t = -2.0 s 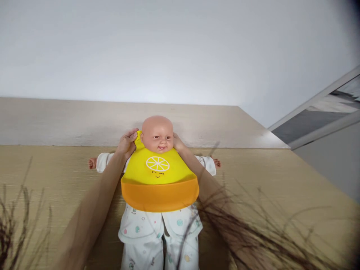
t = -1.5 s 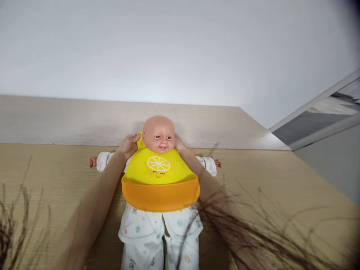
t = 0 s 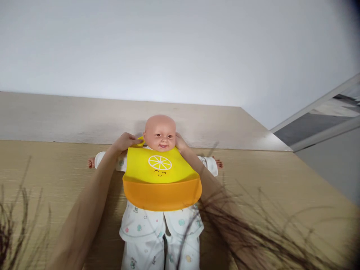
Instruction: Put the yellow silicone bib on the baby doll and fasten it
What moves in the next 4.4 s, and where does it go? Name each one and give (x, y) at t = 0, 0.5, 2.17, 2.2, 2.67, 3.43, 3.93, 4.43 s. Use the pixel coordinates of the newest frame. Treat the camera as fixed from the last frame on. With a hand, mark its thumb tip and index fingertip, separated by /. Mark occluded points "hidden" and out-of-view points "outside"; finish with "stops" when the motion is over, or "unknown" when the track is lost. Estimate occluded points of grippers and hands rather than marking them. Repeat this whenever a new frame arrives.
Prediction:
yellow silicone bib with orange pocket: (161, 176) (162, 176) (161, 177) (161, 177) (157, 174) (155, 170) stops
baby doll in white pajamas: (161, 197) (162, 196) (161, 196) (160, 196) (158, 194) (156, 193) (153, 194) (153, 194)
left hand: (146, 142)/(137, 146) (141, 139)/(137, 143) (146, 139)/(147, 132) (146, 139)/(147, 131) (143, 135)/(142, 131) (144, 139)/(143, 135) stops

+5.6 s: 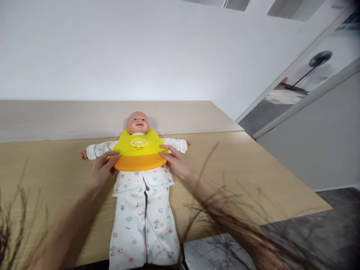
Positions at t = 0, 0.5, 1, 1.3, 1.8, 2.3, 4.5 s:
right hand: (160, 152)/(159, 147) (171, 152)/(171, 151) (188, 146)/(189, 149) (183, 146)/(188, 150) (179, 145)/(184, 147) (181, 142)/(184, 147) (173, 178)/(174, 179)

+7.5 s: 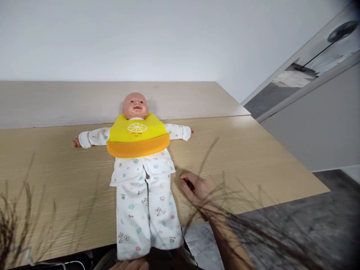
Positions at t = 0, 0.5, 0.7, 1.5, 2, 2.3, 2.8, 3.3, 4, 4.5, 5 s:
right hand: (182, 180)/(180, 182) (177, 177)/(175, 178) (175, 151)/(173, 151) (167, 139)/(167, 129) (170, 139)/(172, 125) (172, 135)/(173, 124) (176, 132)/(179, 122) (187, 122)/(188, 125) (187, 124)/(187, 124) (174, 131)/(172, 127) (166, 132)/(164, 131)

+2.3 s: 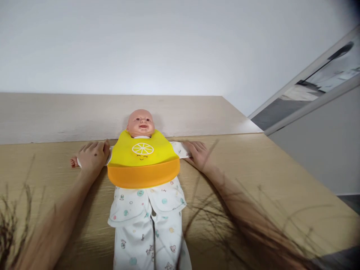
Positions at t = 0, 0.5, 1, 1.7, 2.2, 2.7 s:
left hand: (107, 142)/(104, 153) (103, 141)/(102, 147) (93, 144)/(84, 144) (92, 143)/(87, 143) (117, 150)/(108, 159) (118, 160)/(114, 164)
right hand: (181, 157)/(182, 144) (187, 154)/(189, 142) (199, 143)/(198, 145) (198, 145)/(198, 144) (185, 155)/(183, 150) (176, 157)/(173, 154)

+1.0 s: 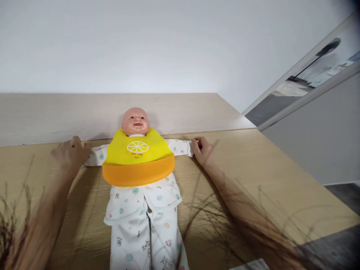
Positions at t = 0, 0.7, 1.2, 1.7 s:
left hand: (87, 144)/(78, 144) (86, 143)/(81, 144) (112, 149)/(102, 158) (112, 159)/(108, 163)
right hand: (193, 140)/(193, 142) (192, 142)/(192, 141) (179, 152)/(177, 147) (171, 154)/(168, 151)

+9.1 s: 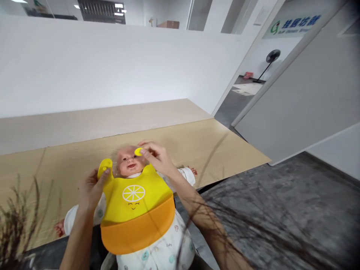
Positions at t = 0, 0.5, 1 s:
yellow silicone bib with orange pocket: (136, 208) (134, 209) (204, 157)
left hand: (108, 169)/(107, 168) (122, 182)/(119, 178) (125, 212)/(125, 209)
right hand: (145, 147)/(144, 151) (140, 164)/(143, 168) (226, 91)/(229, 107)

